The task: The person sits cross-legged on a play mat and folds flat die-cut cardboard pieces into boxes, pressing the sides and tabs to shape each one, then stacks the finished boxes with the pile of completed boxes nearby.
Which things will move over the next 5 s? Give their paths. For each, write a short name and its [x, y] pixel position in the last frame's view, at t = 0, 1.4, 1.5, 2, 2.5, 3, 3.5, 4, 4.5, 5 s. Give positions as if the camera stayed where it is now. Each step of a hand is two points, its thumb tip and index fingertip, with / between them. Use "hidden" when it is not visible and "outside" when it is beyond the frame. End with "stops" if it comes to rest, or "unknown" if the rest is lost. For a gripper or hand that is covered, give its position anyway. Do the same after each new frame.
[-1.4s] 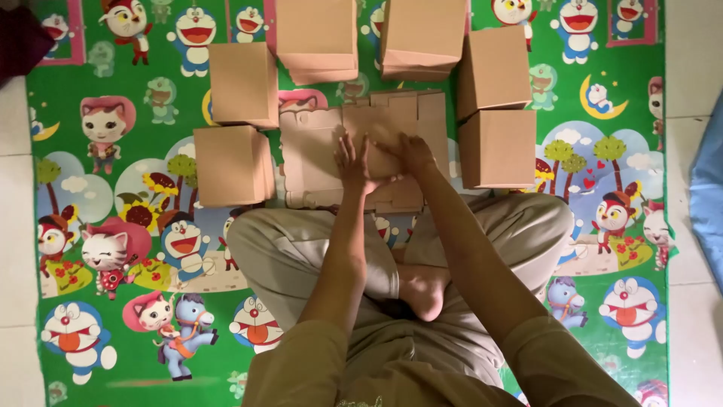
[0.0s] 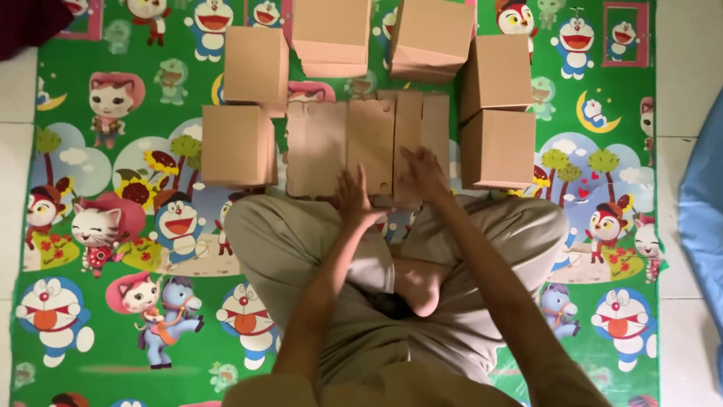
brown die-cut cardboard box blank: [357, 148] [350, 147] [348, 149] [361, 139] [366, 144] [363, 151] [365, 152] [366, 154] [373, 145] [375, 135]
left hand: [392, 211]/[360, 159] [339, 179]/[313, 178] [336, 180]/[329, 180] [389, 191]/[346, 170] [384, 175]/[342, 155] [383, 174]/[390, 152] [397, 182]/[386, 152] [394, 176]/[367, 148] [310, 156]/[314, 136] [318, 173]/[319, 148]
right hand: [403, 176]/[403, 147] [412, 205]/[407, 186] [410, 207]/[408, 196] [424, 191]/[425, 188] [400, 220]/[407, 195] [412, 202]/[429, 190] [401, 197]/[417, 179] [401, 196]/[404, 178] [331, 182]/[324, 160] [349, 157]/[341, 151]

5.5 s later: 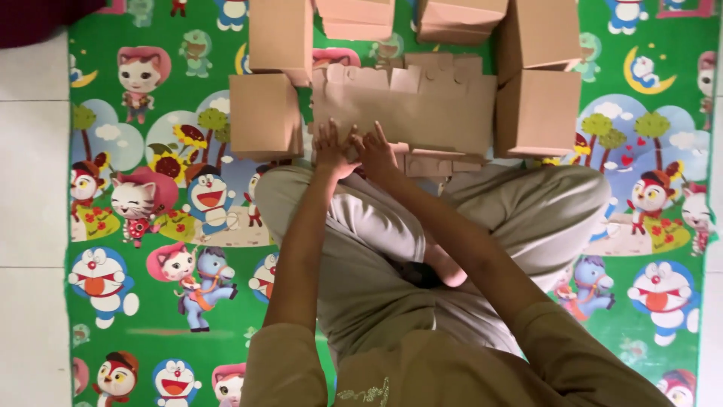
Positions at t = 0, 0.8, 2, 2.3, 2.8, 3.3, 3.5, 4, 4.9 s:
brown die-cut cardboard box blank: [402, 115] [396, 124] [396, 131] [395, 135] [398, 137] [407, 132] stops
left hand: [361, 161]/[351, 126] [405, 117]/[408, 91] [399, 117]/[400, 94] [400, 135]/[402, 113] [403, 171]/[410, 115] [403, 127]/[404, 94] [357, 102]/[356, 75] [353, 114]/[352, 79] [359, 108]/[359, 76]
right hand: [362, 156]/[352, 140] [446, 101]/[449, 96] [447, 160]/[422, 120] [437, 169]/[421, 123] [430, 165]/[424, 122] [439, 156]/[421, 123] [443, 159]/[420, 122] [443, 160]/[420, 121] [439, 156]/[420, 119]

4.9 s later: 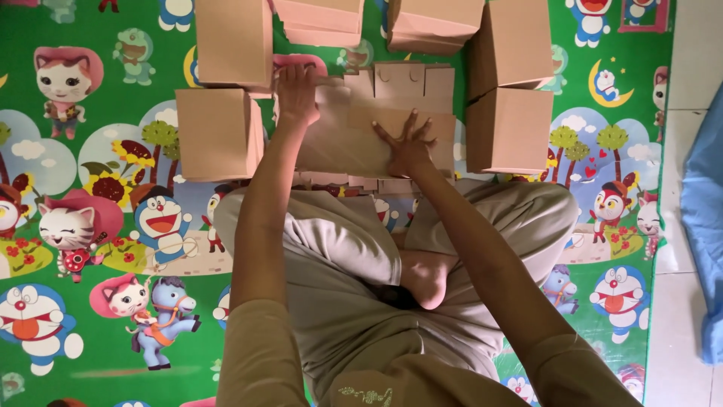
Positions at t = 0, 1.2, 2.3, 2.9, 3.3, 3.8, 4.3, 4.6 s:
brown die-cut cardboard box blank: [365, 132] [351, 148] [359, 148] [366, 153] [403, 202] [394, 240] [388, 228] [389, 223]
left hand: [311, 105]/[310, 70] [297, 117]/[293, 119] [312, 151]/[296, 109] [446, 194]/[443, 195] [410, 247]/[406, 245] [434, 254]/[423, 242] [430, 254]/[418, 246] [439, 262]/[429, 256]
right hand: [396, 161]/[375, 122] [388, 172]/[369, 131] [421, 179]/[436, 165] [409, 220]/[414, 221] [444, 235]/[460, 232] [442, 260]/[445, 259] [447, 257]/[448, 250] [444, 256]/[448, 251]

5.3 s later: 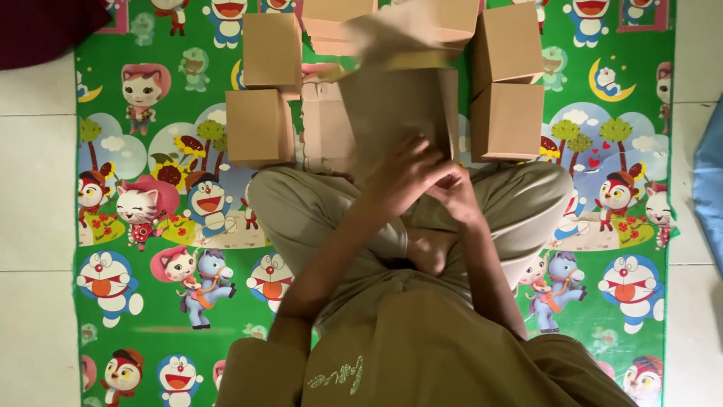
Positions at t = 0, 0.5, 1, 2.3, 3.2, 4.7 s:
brown die-cut cardboard box blank: [398, 107] [378, 130] [376, 130] [374, 139] [356, 137] [350, 145]
left hand: [442, 165]/[453, 159] [373, 187]/[370, 188] [399, 194]/[395, 183] [410, 140]/[401, 136] [388, 169]/[389, 160] [390, 173]/[381, 164]
right hand: [424, 188]/[427, 182] [426, 172]/[434, 170] [411, 189]/[410, 187] [402, 176]/[405, 175] [397, 163]/[400, 167] [399, 177]/[399, 174]

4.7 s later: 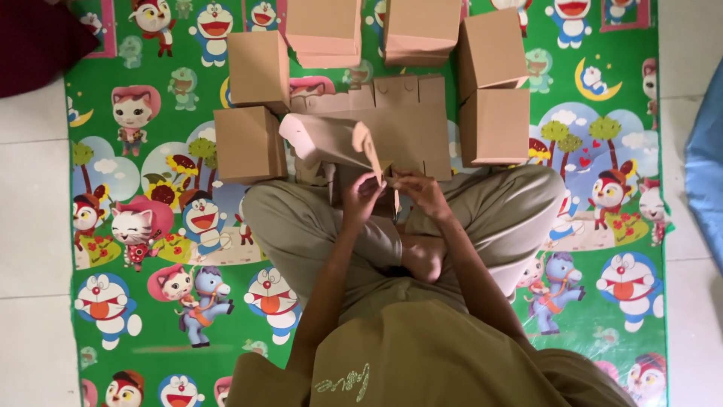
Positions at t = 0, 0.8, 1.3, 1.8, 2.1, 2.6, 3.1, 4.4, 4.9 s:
brown die-cut cardboard box blank: [345, 158] [367, 140] [353, 127] [364, 146] [371, 159] [366, 149] stops
left hand: [385, 184]/[376, 175] [405, 180]/[395, 169] [336, 170]/[340, 148] [368, 180]/[360, 179] [385, 192]/[384, 190] [377, 175]/[374, 173] [382, 179]/[385, 175] [387, 176]/[381, 187] [386, 181]/[388, 183]
right hand: [394, 188]/[394, 185] [407, 178]/[410, 165] [392, 134]/[400, 123] [382, 182]/[385, 194] [392, 187]/[403, 194] [387, 184]/[394, 184] [389, 184]/[393, 182] [401, 180]/[410, 173] [404, 183]/[403, 180]

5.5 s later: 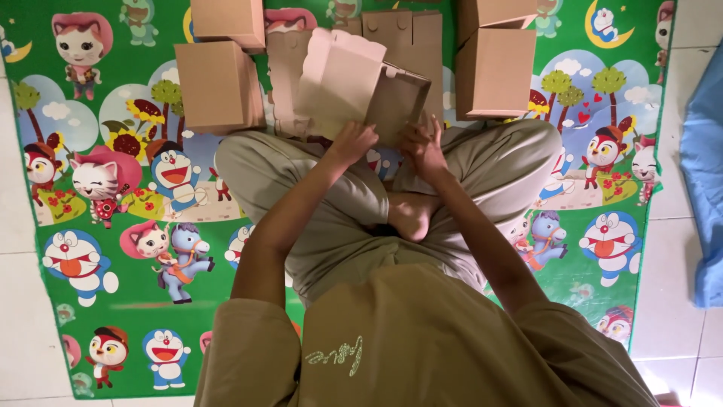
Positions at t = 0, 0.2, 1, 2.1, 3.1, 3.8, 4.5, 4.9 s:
brown die-cut cardboard box blank: [364, 95] [370, 71] [378, 74] [393, 129] [384, 139] [372, 132] [354, 128] [384, 99]
left hand: [363, 133]/[366, 141] [360, 128]/[365, 132] [368, 141]/[353, 112] [397, 113]/[392, 112] [410, 147]/[401, 139] [401, 147]/[395, 139] [401, 134]/[404, 105] [293, 145]/[295, 136]
right hand: [398, 149]/[399, 143] [385, 151]/[384, 139] [411, 95]/[418, 98] [419, 120]/[428, 116] [421, 147]/[418, 147] [408, 150]/[411, 145] [416, 107]/[431, 87] [408, 42]/[406, 37]

